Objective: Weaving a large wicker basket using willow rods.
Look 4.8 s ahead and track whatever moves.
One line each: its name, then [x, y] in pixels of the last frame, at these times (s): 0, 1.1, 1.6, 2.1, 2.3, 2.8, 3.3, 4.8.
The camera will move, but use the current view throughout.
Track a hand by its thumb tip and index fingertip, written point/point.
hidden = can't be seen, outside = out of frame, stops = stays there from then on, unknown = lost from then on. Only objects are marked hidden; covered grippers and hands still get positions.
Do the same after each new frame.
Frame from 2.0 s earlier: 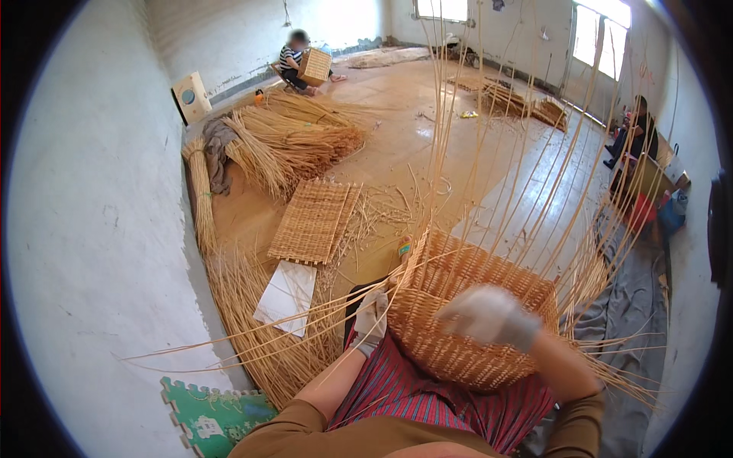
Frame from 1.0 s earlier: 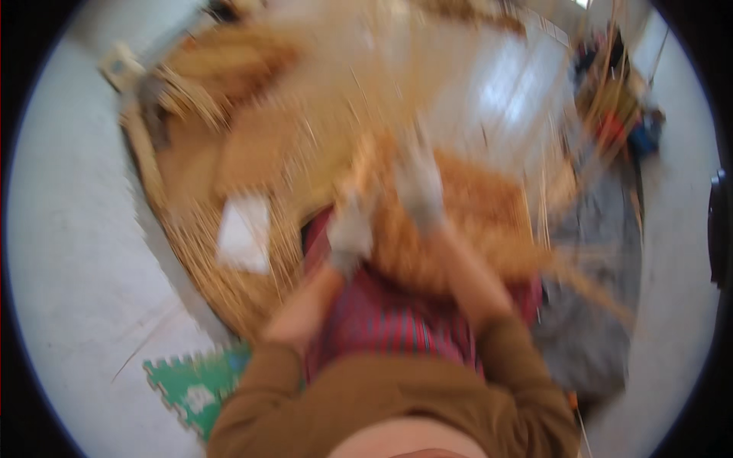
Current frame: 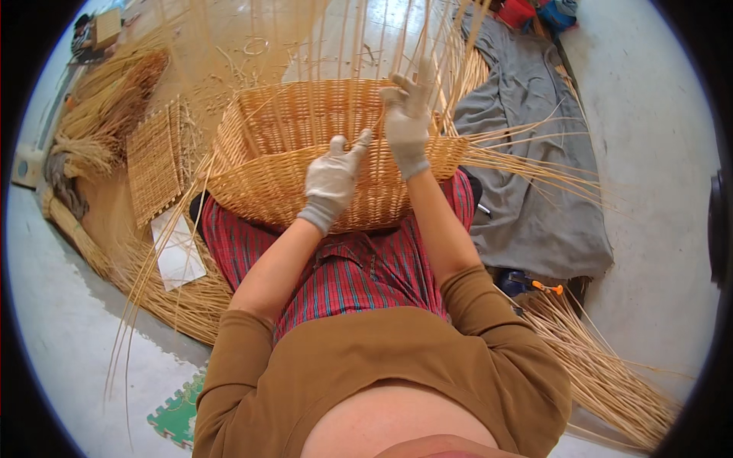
large rectangular wicker basket: [330, 155] [313, 161] [303, 155] [316, 152] [333, 156] [329, 154] [338, 158] [332, 157]
left hand: [353, 168]/[364, 136] [209, 189]/[203, 186] [235, 174]/[227, 162] [230, 156]/[214, 153] [228, 155]/[216, 151] [228, 170]/[209, 169] [242, 177]/[227, 143] [384, 170]/[387, 130]
right hand: [392, 106]/[408, 78] [254, 233]/[241, 227] [297, 156]/[291, 155] [299, 165]/[283, 138] [215, 92]/[176, 81] [298, 181]/[285, 156] [271, 157]/[272, 153] [413, 84]/[403, 67]

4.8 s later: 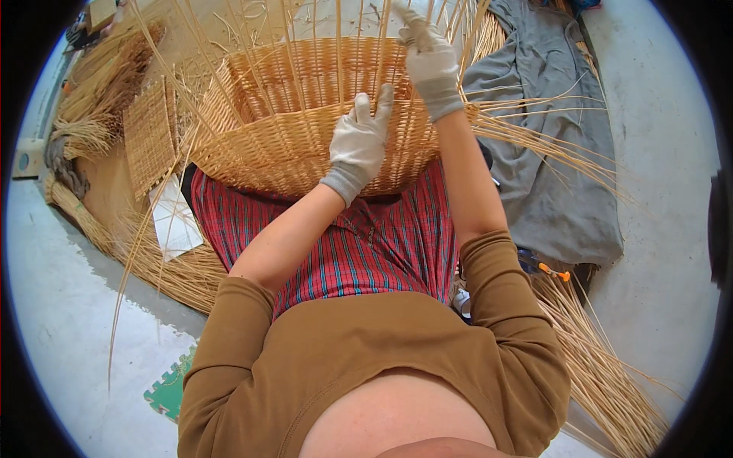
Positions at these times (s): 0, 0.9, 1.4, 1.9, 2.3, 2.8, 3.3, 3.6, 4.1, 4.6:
large rectangular wicker basket: [323, 119] [290, 119] [300, 113] [305, 117] [306, 113] [321, 110] [309, 110] [330, 119] [320, 121] [304, 116]
left hand: [382, 132]/[384, 89] [191, 158]/[180, 156] [205, 142]/[198, 141] [211, 155]/[199, 151] [213, 167]/[206, 161] [244, 121]/[238, 108] [273, 107]/[264, 87] [311, 113]/[304, 95] [350, 134]/[367, 93] [207, 155]/[200, 152]
right hand: [412, 38]/[401, 20] [193, 91]/[243, 60] [199, 83]/[207, 68] [198, 98]/[198, 80] [278, 106]/[267, 117] [222, 53]/[210, 19] [351, 119]/[341, 114] [325, 35]/[330, 12] [390, 63]/[390, 25] [326, 176]/[313, 167]

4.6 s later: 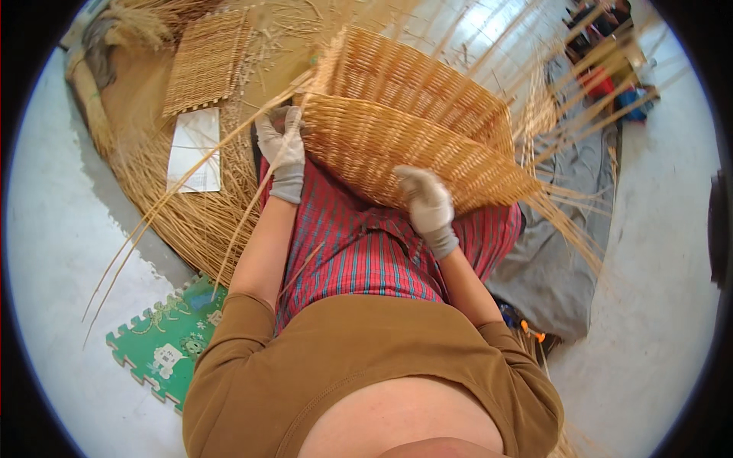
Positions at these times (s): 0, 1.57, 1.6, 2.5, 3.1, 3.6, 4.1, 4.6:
long thin willow rod: hidden hidden hidden hidden [239, 234] [406, 192] [423, 110] hidden
long thin willow rod: hidden hidden hidden hidden [231, 181] [284, 190] [283, 174] [289, 193]
left hand: [299, 107]/[292, 101] [309, 103]/[306, 98] [309, 103]/[306, 98] [365, 135]/[379, 107] [298, 104]/[286, 85] [314, 108]/[307, 89] [324, 99]/[304, 88] [339, 98]/[306, 98]
right hand: [407, 184]/[401, 172] [357, 68]/[362, 43] [341, 47]/[350, 15] [456, 162]/[452, 155] [272, 153]/[266, 138] [327, 141]/[322, 129] [400, 108]/[399, 100] [391, 63]/[410, 30]

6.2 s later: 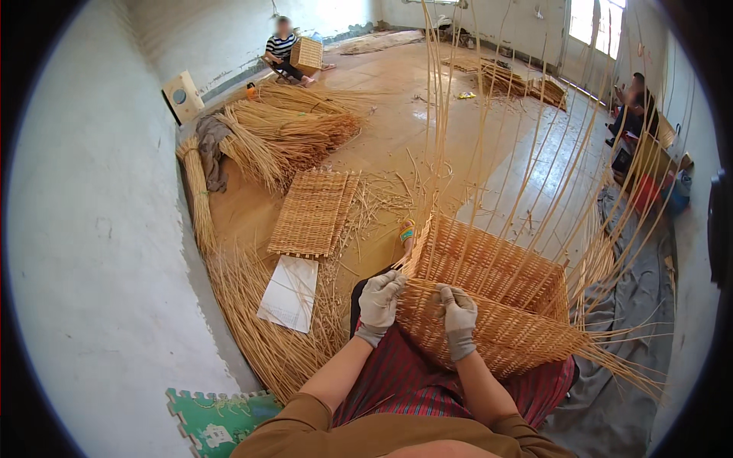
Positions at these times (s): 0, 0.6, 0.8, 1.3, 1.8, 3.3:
large rectangular wicker basket: [487, 298] [491, 297] [489, 291] [502, 279] [498, 278] [491, 281]
left hand: [401, 288]/[402, 278] [402, 282]/[416, 265] [412, 266]/[420, 252] [431, 212]/[438, 197] [434, 215]/[432, 208] [422, 218]/[410, 192]
right hand: [445, 287]/[438, 285] [434, 268]/[439, 234] [475, 271]/[473, 250] [444, 212]/[463, 190] [439, 216]/[456, 211] [446, 310]/[447, 288]

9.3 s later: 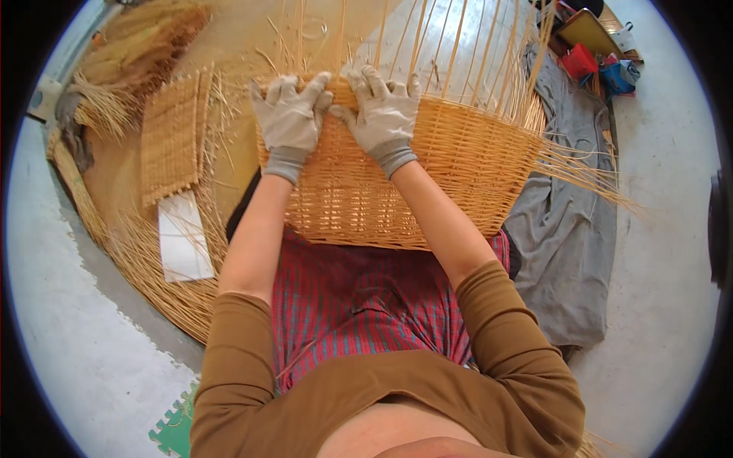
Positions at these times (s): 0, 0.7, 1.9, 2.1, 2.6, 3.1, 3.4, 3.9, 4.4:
large rectangular wicker basket: [395, 169] [394, 165] [382, 137] [380, 143] [401, 150] stops
blue tape measure: hidden hidden [439, 292] [435, 289] [458, 288] [459, 313] [389, 286] [419, 201] [424, 263]
left hand: [327, 96]/[324, 77] [416, 112]/[419, 78] [343, 251]/[361, 211] [342, 257]/[358, 217] [395, 270]/[405, 237] [462, 328]/[479, 286] [408, 267]/[400, 271] [428, 161]/[433, 178] [427, 233]/[432, 239]
right hand: [337, 101]/[359, 71] [431, 113]/[449, 84] [432, 303]/[436, 301] [436, 289]/[440, 289] [464, 285]/[466, 284] [468, 308]/[470, 303] [518, 240]/[518, 238] [479, 264]/[492, 255] [498, 274]/[508, 265]

